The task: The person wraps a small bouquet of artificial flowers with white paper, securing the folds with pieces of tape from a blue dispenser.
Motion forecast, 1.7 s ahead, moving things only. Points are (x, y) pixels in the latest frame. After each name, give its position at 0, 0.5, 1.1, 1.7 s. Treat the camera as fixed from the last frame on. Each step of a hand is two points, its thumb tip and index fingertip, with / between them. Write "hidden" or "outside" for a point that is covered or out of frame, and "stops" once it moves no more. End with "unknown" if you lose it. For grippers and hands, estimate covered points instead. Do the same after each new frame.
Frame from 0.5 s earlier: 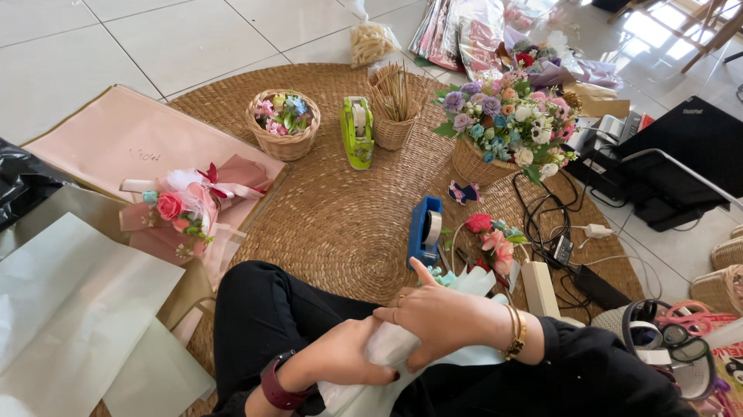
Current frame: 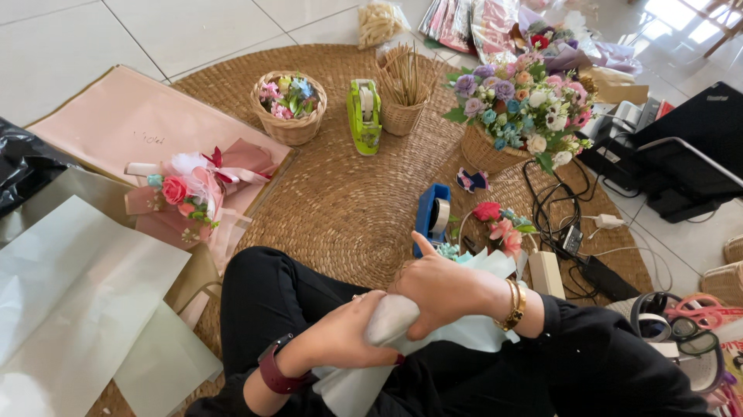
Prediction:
small bouquet wrapped in white paper: (409, 324) (411, 327) (418, 318) (414, 306)
left hand: (398, 367)/(391, 314) (400, 376)/(384, 318) (415, 345)/(390, 313) (405, 336)/(376, 305)
right hand: (418, 345)/(407, 314) (414, 344)/(415, 313) (415, 349)/(408, 301) (397, 306)/(409, 298)

